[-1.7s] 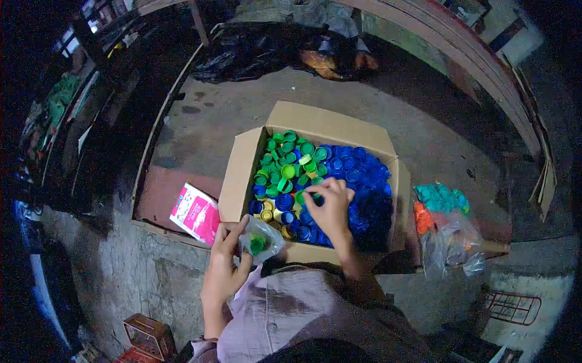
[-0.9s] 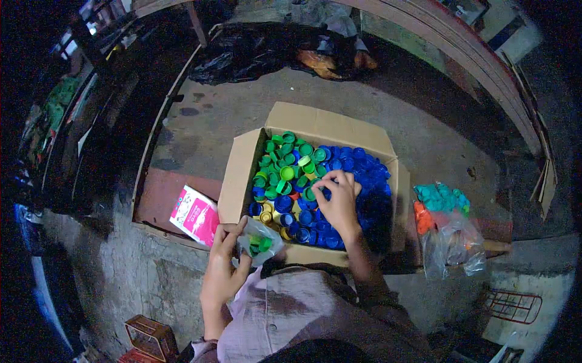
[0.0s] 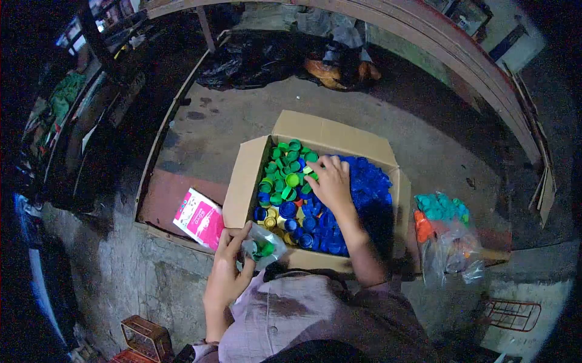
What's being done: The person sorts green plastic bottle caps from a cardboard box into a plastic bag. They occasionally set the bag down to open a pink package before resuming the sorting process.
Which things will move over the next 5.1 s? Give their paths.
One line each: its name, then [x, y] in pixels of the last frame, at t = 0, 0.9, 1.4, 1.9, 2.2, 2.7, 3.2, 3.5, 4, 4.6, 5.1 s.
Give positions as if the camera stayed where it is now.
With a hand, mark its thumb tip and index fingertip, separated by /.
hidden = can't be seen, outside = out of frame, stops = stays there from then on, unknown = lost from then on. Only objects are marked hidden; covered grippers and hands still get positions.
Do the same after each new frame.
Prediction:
pale green bottle cap: [308, 169] [258, 244] hidden hidden hidden hidden hidden hidden hidden hidden hidden
green bottle cap: [322, 191] [322, 191] [265, 241] hidden hidden hidden hidden hidden hidden hidden hidden
green bottle cap: [288, 193] [288, 193] [288, 193] [284, 191] [271, 228] [258, 245] hidden hidden hidden hidden hidden
lime green bottle cap: [292, 180] [292, 180] [292, 180] [292, 180] [292, 180] [292, 180] [292, 180] [290, 180] [270, 223] [260, 245] [257, 238]
lime green bottle cap: hidden hidden hidden hidden hidden hidden [286, 193] [286, 193] [286, 193] [286, 194] [254, 244]
right hand: [312, 176]/[311, 166] [323, 191]/[327, 184] [268, 239]/[268, 230] [295, 197]/[290, 191] [290, 235]/[279, 231] [298, 204]/[296, 195] [276, 242]/[275, 237] [297, 191]/[295, 185] [281, 226]/[276, 220] [294, 199]/[292, 196] [268, 239]/[268, 237]

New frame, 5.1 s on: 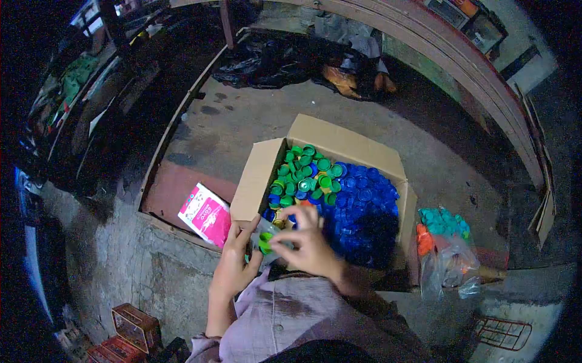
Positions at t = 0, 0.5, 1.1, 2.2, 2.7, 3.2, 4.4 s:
green bottle cap: hidden hidden hidden hidden [276, 205] [263, 246] hidden
left hand: [255, 253]/[257, 218] [251, 256]/[253, 220] [248, 257]/[249, 222] stops
right hand: [279, 242]/[279, 239] [291, 204]/[292, 198] [284, 220]/[282, 212] [284, 217]/[287, 209] [281, 210]/[282, 203] [267, 255]/[264, 244] [279, 190]/[279, 182]

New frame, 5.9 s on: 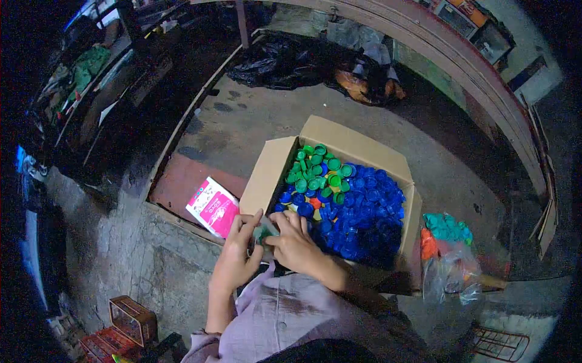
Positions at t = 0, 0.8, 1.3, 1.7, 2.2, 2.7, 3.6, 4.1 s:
clear plastic bag with green caps: [264, 234] [260, 244] [278, 238] [285, 236] [285, 239] [278, 237] [276, 239] [276, 243]
green bottle cap: hidden hidden [333, 179] [297, 222] hidden hidden hidden hidden
left hand: [256, 246]/[259, 211] [238, 252]/[243, 221] [255, 247]/[261, 214] [264, 246]/[270, 211] [264, 246]/[268, 211] [258, 245]/[261, 210] [269, 249]/[271, 214] [257, 250]/[257, 215]
right hand: [272, 244]/[270, 238] [278, 242]/[267, 232] [332, 194]/[329, 189] [308, 227]/[309, 221] [346, 192]/[340, 189] [305, 189]/[306, 184] [277, 253]/[275, 246] [335, 200]/[341, 199]

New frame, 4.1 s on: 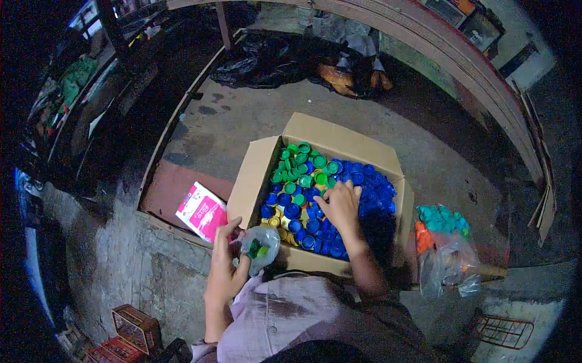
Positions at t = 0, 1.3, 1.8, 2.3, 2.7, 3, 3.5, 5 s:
clear plastic bag with green caps: [259, 247] [223, 275] [211, 266] [207, 230] [334, 273] [360, 290] [399, 303] [469, 250]
left hand: [241, 255]/[238, 220] [190, 283]/[202, 261] [186, 272]/[174, 253] [224, 273]/[212, 240] [295, 283]/[301, 264] [356, 296]/[365, 284] [404, 308]/[412, 296] [357, 254]/[353, 247]
right hand: [322, 198]/[328, 197] [229, 282]/[228, 268] [218, 260]/[208, 245] [187, 251]/[188, 236] [415, 285]/[419, 283] [405, 316]/[421, 305] [446, 314]/[444, 303] [492, 256]/[500, 252]

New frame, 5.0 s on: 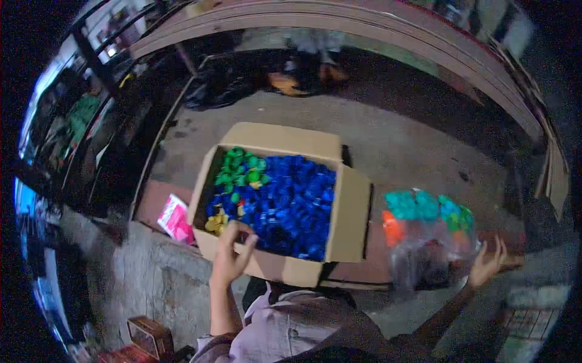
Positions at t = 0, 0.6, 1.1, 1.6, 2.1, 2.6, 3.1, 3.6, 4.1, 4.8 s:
empty clear plastic bag: hidden hidden hidden hidden hidden hidden [149, 222] [140, 219] [228, 257] [248, 276]
left hand: [253, 239]/[248, 231] [173, 233]/[168, 222] [162, 232]/[158, 219] [167, 238]/[176, 239] [168, 239]/[176, 244] [163, 232]/[179, 230] [161, 224]/[172, 219] [170, 250]/[149, 227] [200, 257]/[204, 248] [253, 274]/[244, 247]
right hand: [482, 243]/[494, 235] [186, 251]/[180, 245] [179, 234]/[175, 226] [168, 233]/[169, 230] [177, 233]/[180, 232] [171, 230]/[173, 228] [157, 225]/[151, 219] [153, 210]/[143, 193] [249, 232]/[255, 213] [253, 257]/[257, 267]

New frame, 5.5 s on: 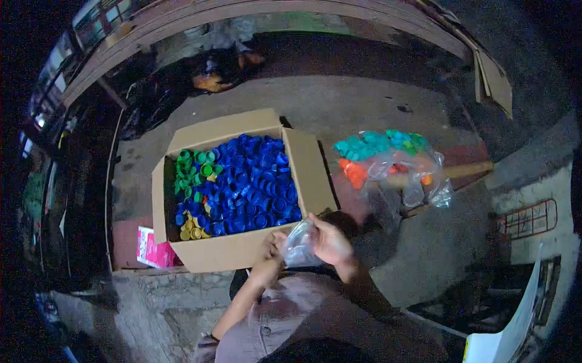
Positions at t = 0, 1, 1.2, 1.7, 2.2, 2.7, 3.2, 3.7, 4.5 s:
empty clear plastic bag: [299, 245] [272, 255] [252, 277] [193, 271] [174, 261] [169, 248] [175, 257] [171, 249] [170, 236]
green bottle cap: [197, 197] [197, 197] [197, 197] [197, 197] [197, 197] [197, 197] [197, 197] [197, 197] [184, 200]
left hand: [282, 253]/[285, 239] [253, 245]/[263, 238] [237, 266]/[247, 260] [174, 259]/[180, 258] [170, 255]/[178, 254] [162, 254]/[152, 240] [174, 272]/[168, 254] [184, 265]/[163, 250] [176, 251]/[158, 229]
right hand: [315, 214]/[305, 218] [286, 234]/[277, 231] [254, 235]/[233, 231] [189, 267]/[185, 242] [187, 264]/[185, 252] [189, 254]/[180, 249] [188, 261]/[180, 243] [184, 231]/[182, 223] [183, 206]/[183, 198]

